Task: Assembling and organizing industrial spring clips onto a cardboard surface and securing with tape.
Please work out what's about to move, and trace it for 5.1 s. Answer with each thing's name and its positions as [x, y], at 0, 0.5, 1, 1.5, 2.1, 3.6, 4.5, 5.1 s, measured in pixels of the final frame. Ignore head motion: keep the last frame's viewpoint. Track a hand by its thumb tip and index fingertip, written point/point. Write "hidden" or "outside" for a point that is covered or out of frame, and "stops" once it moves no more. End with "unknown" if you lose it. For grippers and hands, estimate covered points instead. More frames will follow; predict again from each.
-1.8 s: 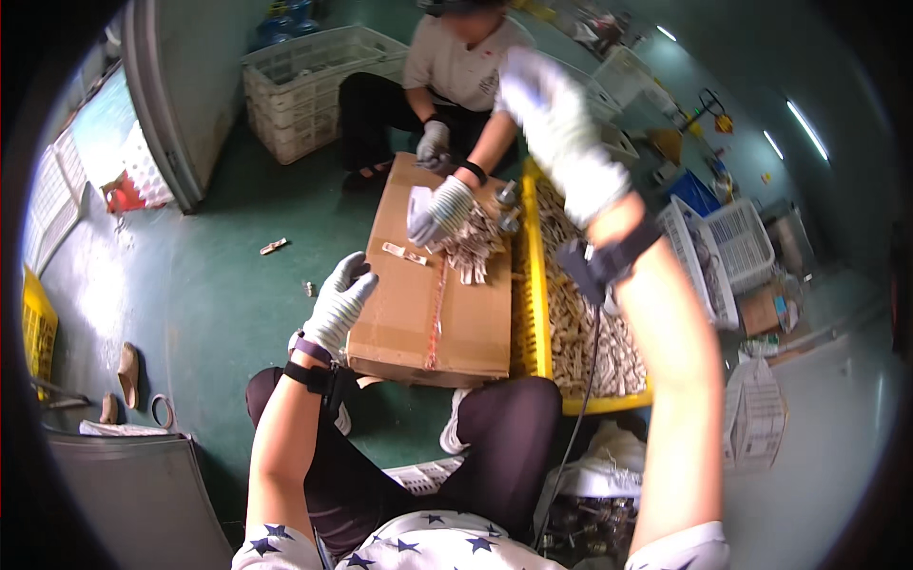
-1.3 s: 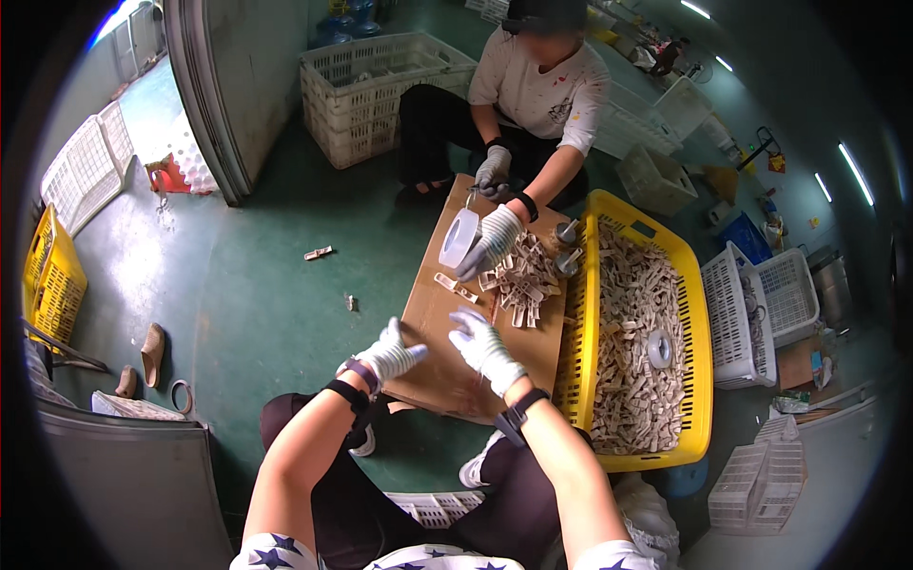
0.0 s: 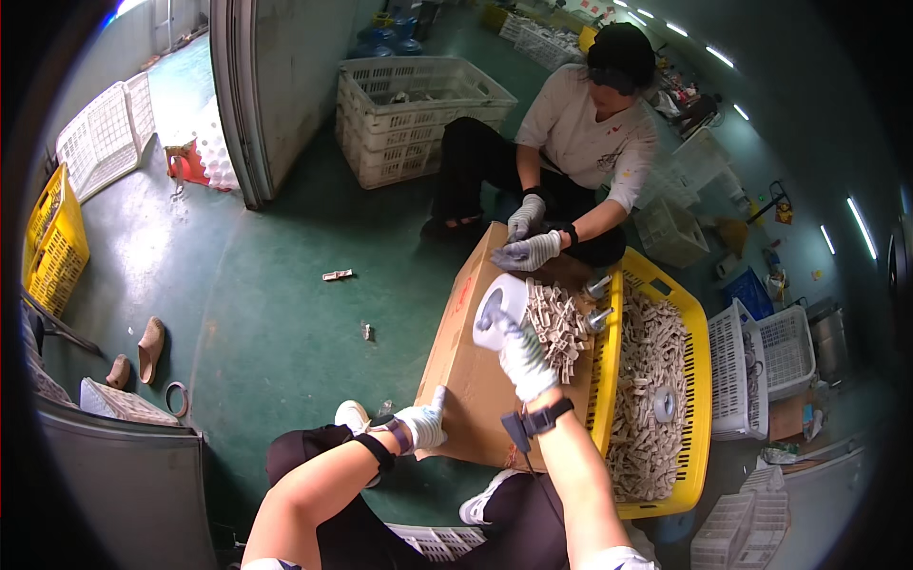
white tape roll: [499, 312] outside outside outside [515, 545] outside outside [521, 569]
left hand: [446, 434]/[436, 390] [446, 427]/[450, 411] [441, 397]/[446, 404] [476, 389]/[482, 387] [492, 358]/[497, 347] [443, 420]/[429, 409] [458, 442]/[448, 439] [448, 446]/[447, 435]
right hand: [501, 313]/[490, 316] [428, 523]/[427, 511] [435, 547]/[435, 529] [439, 562]/[442, 542] [455, 527]/[455, 509] [451, 508]/[430, 505] [458, 499]/[445, 494] [448, 503]/[433, 502]

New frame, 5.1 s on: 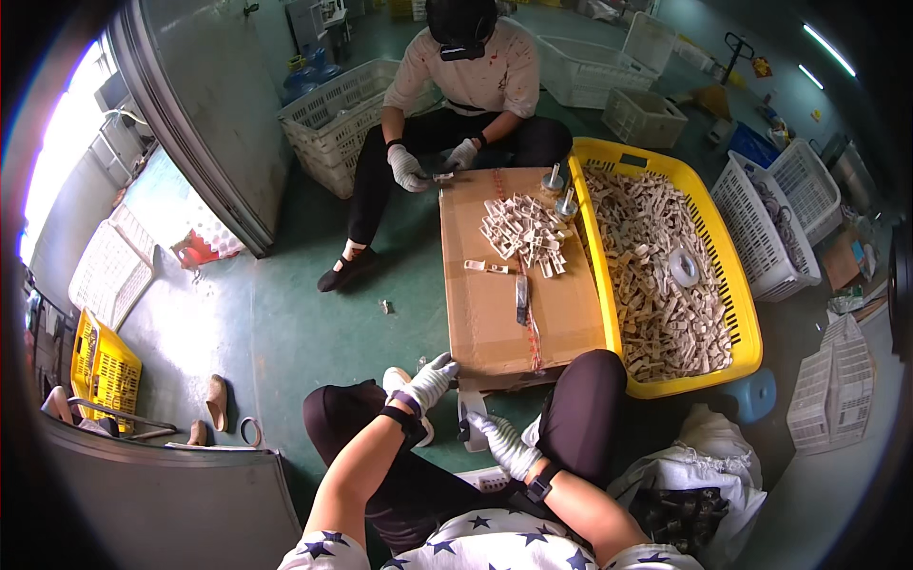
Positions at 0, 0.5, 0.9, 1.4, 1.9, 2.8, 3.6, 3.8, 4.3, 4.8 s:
white tape roll: [472, 420] [466, 412] [469, 402] [466, 413] [456, 410] [457, 410] [468, 409] [465, 411] [470, 410] [473, 416]
caster wheel with metal stem: hidden hidden hidden hidden hidden hidden hidden [669, 532] [719, 517] [665, 341]
caster wheel with metal stem: hidden hidden hidden hidden hidden hidden hidden [661, 560] [690, 512] [728, 415]
left hand: [457, 363]/[459, 356] [466, 396]/[447, 382] [470, 391]/[459, 371] [467, 392]/[459, 378] [453, 388]/[448, 380] [453, 389]/[448, 380] [467, 387]/[461, 381] [467, 391]/[459, 383] [477, 389]/[469, 379] [478, 391]/[466, 384]
right hand: [473, 417]/[463, 423] [466, 414]/[459, 412] [467, 418]/[468, 406] [544, 440]/[545, 418] [680, 503]/[686, 497] [647, 526]/[651, 522] [664, 516]/[655, 519] [675, 521]/[667, 526] [728, 520]/[732, 522] [706, 359]/[706, 353]

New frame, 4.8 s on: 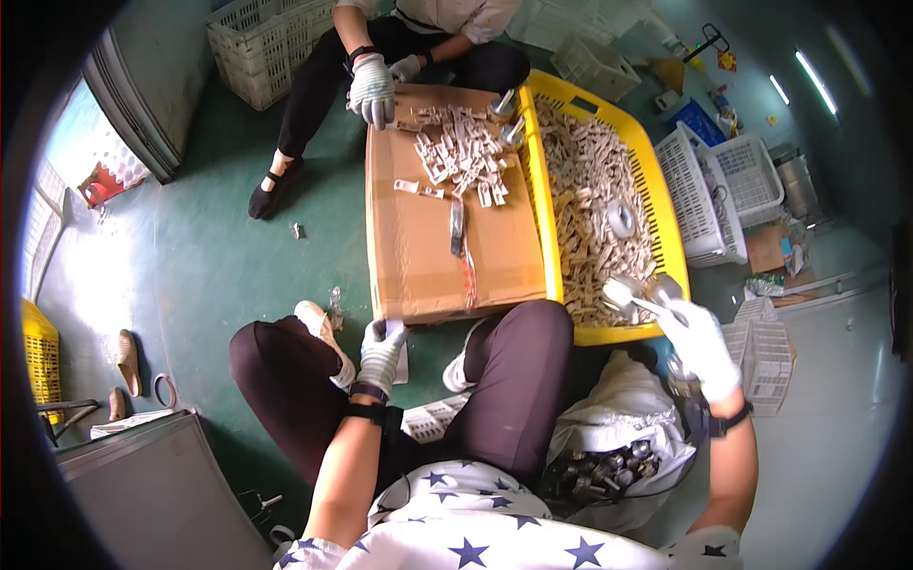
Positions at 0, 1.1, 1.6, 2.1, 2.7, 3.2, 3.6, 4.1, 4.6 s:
caster wheel with metal stem: [622, 294] [503, 155] stops
caster wheel with metal stem: [663, 292] hidden [531, 140] [516, 172] stops
caster wheel with metal stem: [682, 376] hidden [569, 176] [567, 195] [548, 205] [520, 206] stops
right hand: [664, 318]/[662, 312] [513, 144]/[522, 134] [528, 137]/[532, 134] [532, 158]/[534, 161] [531, 159]/[532, 155] [519, 181]/[537, 163] [506, 219]/[513, 205] [398, 341]/[416, 318] [391, 351]/[389, 334]

